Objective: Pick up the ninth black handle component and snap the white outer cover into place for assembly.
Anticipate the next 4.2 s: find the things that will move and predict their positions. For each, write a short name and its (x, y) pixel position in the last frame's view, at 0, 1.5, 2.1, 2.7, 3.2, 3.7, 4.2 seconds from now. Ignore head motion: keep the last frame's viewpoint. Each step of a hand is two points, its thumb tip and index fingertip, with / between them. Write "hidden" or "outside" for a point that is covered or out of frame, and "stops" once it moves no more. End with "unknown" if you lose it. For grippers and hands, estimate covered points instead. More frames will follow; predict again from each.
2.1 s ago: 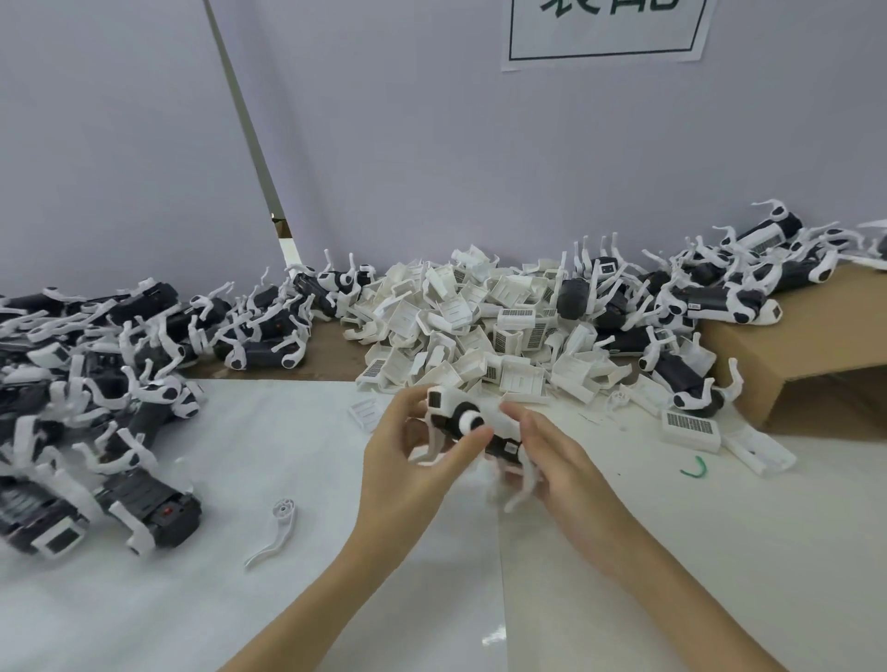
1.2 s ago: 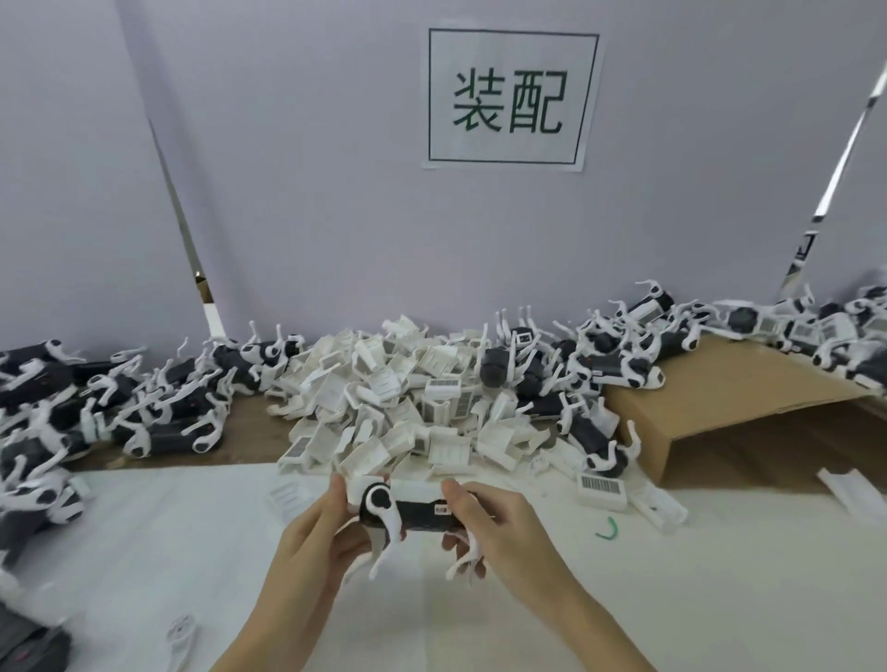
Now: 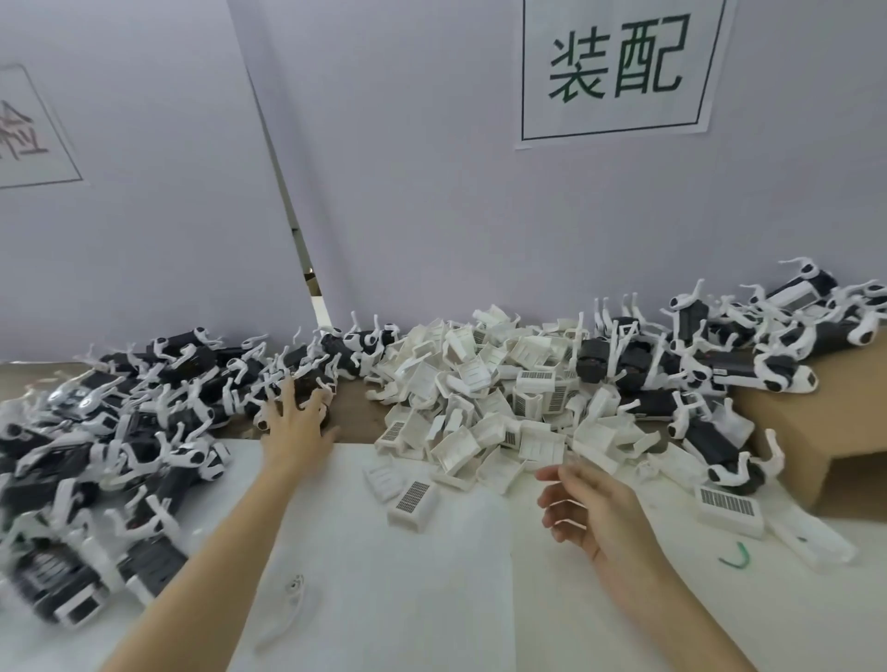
black and white robot dog toy: (288, 410) (500, 485) (500, 504) (509, 485) (490, 470) (481, 507) (490, 487)
left hand: (334, 430)/(320, 399) (469, 478)/(454, 444) (476, 537)/(479, 465) (483, 528)/(495, 469) (444, 461)/(490, 477) (472, 492)/(494, 472) (434, 457)/(466, 453)
right hand: (560, 474)/(536, 484) (547, 461)/(533, 459) (577, 440)/(510, 483) (551, 467)/(534, 446) (559, 454)/(526, 447) (519, 481)/(486, 477) (511, 516)/(499, 474)

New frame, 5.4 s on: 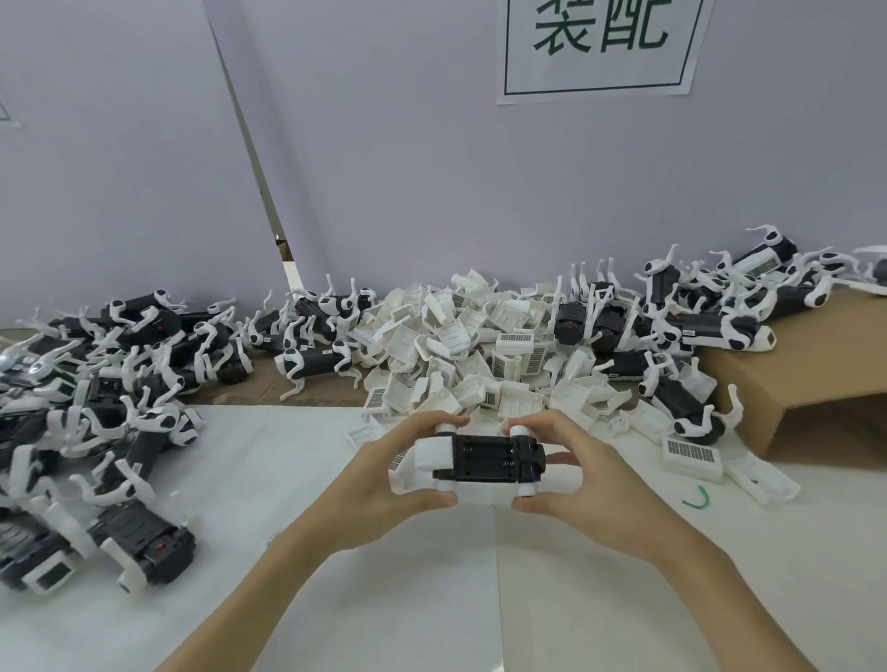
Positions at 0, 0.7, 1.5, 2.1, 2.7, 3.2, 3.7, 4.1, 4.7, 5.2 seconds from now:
black and white robot dog toy: (478, 459) (497, 459) (466, 446) (440, 433) (455, 445) (464, 451) (464, 451) (468, 454) (471, 466) (477, 459)
white plastic cover with barcode: (521, 405) (521, 405) (521, 405) (521, 405) (534, 436) (540, 441) (559, 422) (558, 427) (475, 453) (481, 440)
left hand: (455, 493)/(458, 419) (475, 437)/(481, 426) (439, 419)/(437, 416) (400, 408)/(409, 415) (421, 416)/(424, 422) (432, 418)/(433, 423) (429, 420)/(433, 422) (435, 424)/(439, 423) (445, 432)/(449, 426) (469, 450)/(467, 424)
right hand: (513, 502)/(511, 429) (491, 478)/(470, 432) (519, 435)/(506, 421) (530, 457)/(526, 436) (527, 455)/(531, 427) (523, 458)/(529, 459) (538, 431)/(562, 391) (547, 406)/(549, 398) (475, 458)/(468, 432) (470, 474)/(486, 428)

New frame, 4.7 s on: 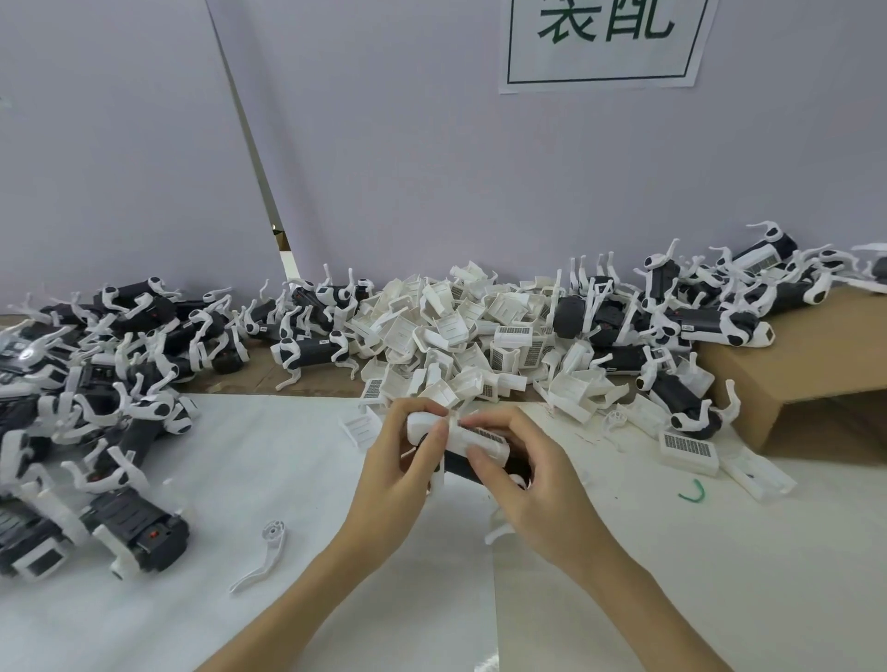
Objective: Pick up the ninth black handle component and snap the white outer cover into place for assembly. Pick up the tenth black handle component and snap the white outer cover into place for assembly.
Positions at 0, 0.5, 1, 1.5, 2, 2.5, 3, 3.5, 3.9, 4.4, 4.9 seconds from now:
black and white robot dog toy: (468, 457) (475, 450) (478, 451) (468, 441) (472, 442) (478, 446) (485, 441) (474, 440) (470, 438) (575, 298) (622, 294)
white plastic cover with barcode: (475, 442) (481, 430) (484, 438) (472, 446) (477, 450) (481, 450) (497, 434) (485, 430) (476, 427) hidden hidden
left hand: (442, 422)/(447, 416) (467, 441)/(465, 415) (473, 449)/(471, 420) (455, 429)/(446, 392) (457, 429)/(449, 404) (463, 433)/(453, 382) (472, 435)/(460, 407) (474, 426)/(468, 429) (447, 411)/(451, 423) (409, 396)/(437, 404) (373, 395)/(360, 381)
right hand: (472, 449)/(466, 423) (467, 465)/(484, 419) (465, 466)/(486, 425) (466, 475)/(471, 416) (483, 448)/(488, 436) (477, 458)/(484, 443) (514, 412)/(484, 424) (477, 467)/(461, 425) (484, 450)/(479, 408) (618, 293)/(577, 310) (548, 422)/(527, 427)

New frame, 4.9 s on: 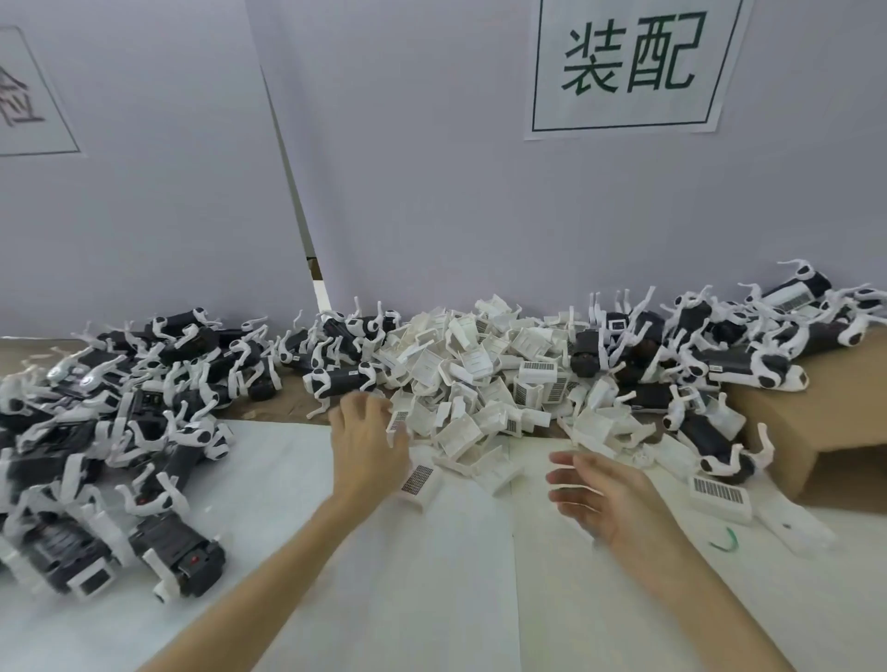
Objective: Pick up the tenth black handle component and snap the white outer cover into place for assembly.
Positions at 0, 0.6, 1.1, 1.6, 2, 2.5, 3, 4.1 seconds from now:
black and white robot dog toy: (342, 382) (352, 391) (506, 475) (521, 470) (518, 473) (533, 503) (528, 509) (509, 484)
left hand: (399, 428)/(388, 414) (344, 411)/(343, 384) (490, 484)/(507, 436) (471, 449)/(477, 443) (475, 461)/(479, 445) (497, 514)/(501, 450) (502, 492)/(463, 424) (506, 498)/(488, 433)
right hand: (573, 462)/(551, 467) (568, 463)/(546, 470) (532, 466)/(516, 448) (565, 442)/(538, 441) (537, 471)/(537, 419) (566, 438)/(532, 478) (546, 465)/(541, 437) (537, 486)/(531, 462)

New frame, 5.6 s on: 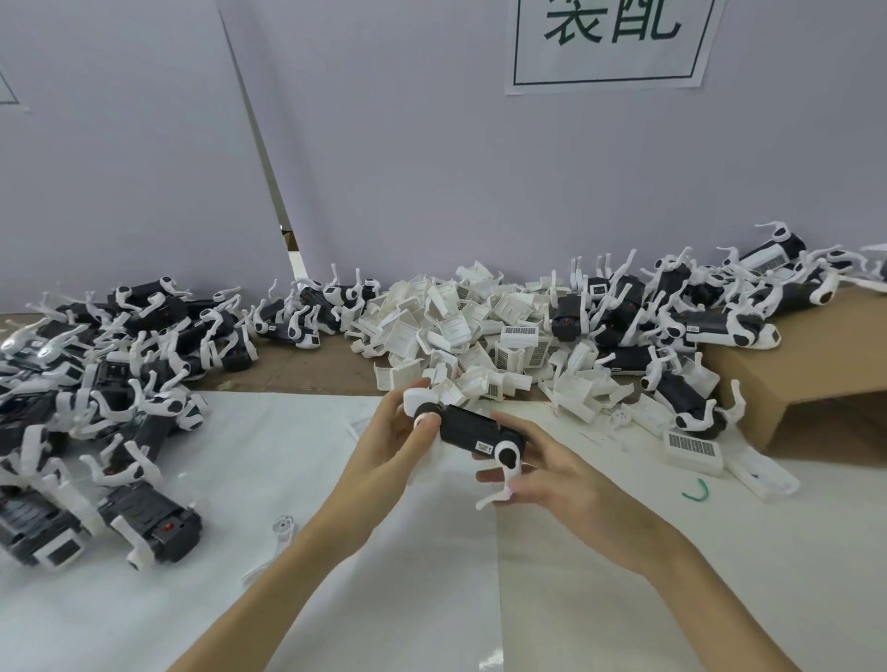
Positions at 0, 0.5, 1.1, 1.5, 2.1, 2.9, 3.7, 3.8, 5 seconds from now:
black and white robot dog toy: (467, 431) (459, 429) (449, 433) (464, 443) (466, 442) (474, 450) (465, 463) (469, 466) (479, 449)
white plastic cover with barcode: hidden (549, 461) (535, 430) (532, 436) (558, 417) (514, 432) (478, 453) (481, 456) (488, 435)
left hand: (436, 413)/(440, 383) (446, 445)/(432, 396) (432, 415)/(419, 403) (451, 434)/(439, 402) (454, 434)/(441, 404) (457, 436)/(450, 405) (450, 426)/(463, 432) (449, 419)/(457, 409) (459, 431)/(450, 386)
right hand: (500, 483)/(489, 418) (499, 471)/(504, 403) (522, 429)/(535, 424) (528, 415)/(516, 423) (529, 437)/(543, 445) (521, 444)/(498, 424) (473, 477)/(456, 420) (455, 487)/(455, 422) (475, 473)/(480, 413)

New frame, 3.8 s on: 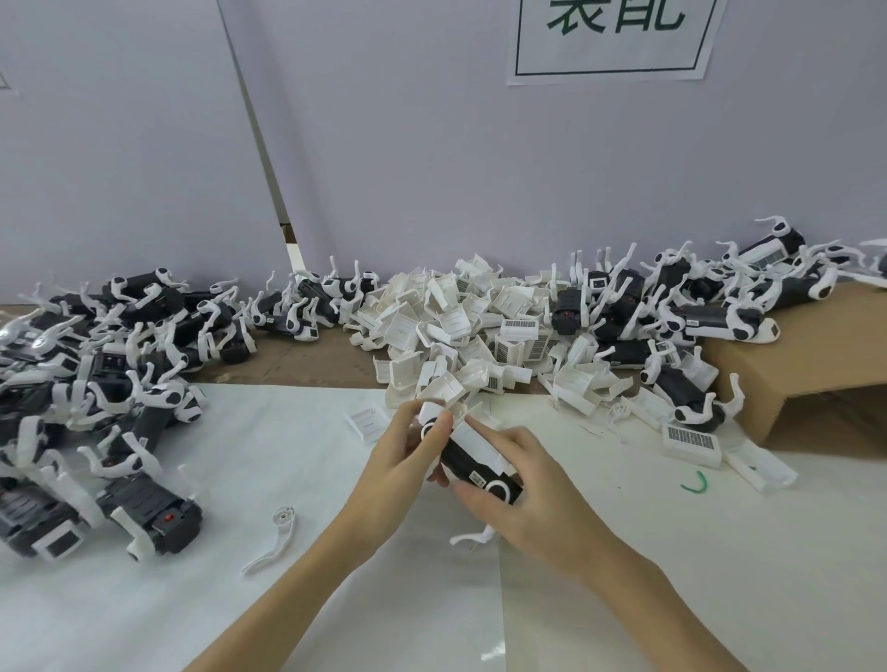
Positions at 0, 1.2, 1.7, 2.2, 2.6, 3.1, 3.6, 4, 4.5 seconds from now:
black and white robot dog toy: (471, 457) (481, 441) (468, 432) (470, 440) (474, 446) (489, 446) (493, 450) (492, 439) (473, 429)
white plastic cover with barcode: (484, 448) (490, 427) (475, 443) (473, 447) (478, 452) (499, 438) (499, 436) (499, 434) (479, 425)
left hand: (451, 411)/(459, 401) (461, 422)/(452, 378) (458, 441)/(446, 386) (463, 427)/(443, 386) (463, 440)/(458, 394) (467, 447)/(470, 401) (527, 473)/(495, 412) (457, 410)/(468, 410) (462, 453)/(444, 376)
right hand: (457, 478)/(457, 414) (476, 464)/(481, 405) (485, 450)/(481, 409) (480, 450)/(476, 435) (464, 476)/(475, 439) (504, 429)/(490, 439) (502, 477)/(470, 426) (478, 459)/(485, 409) (487, 467)/(491, 396)

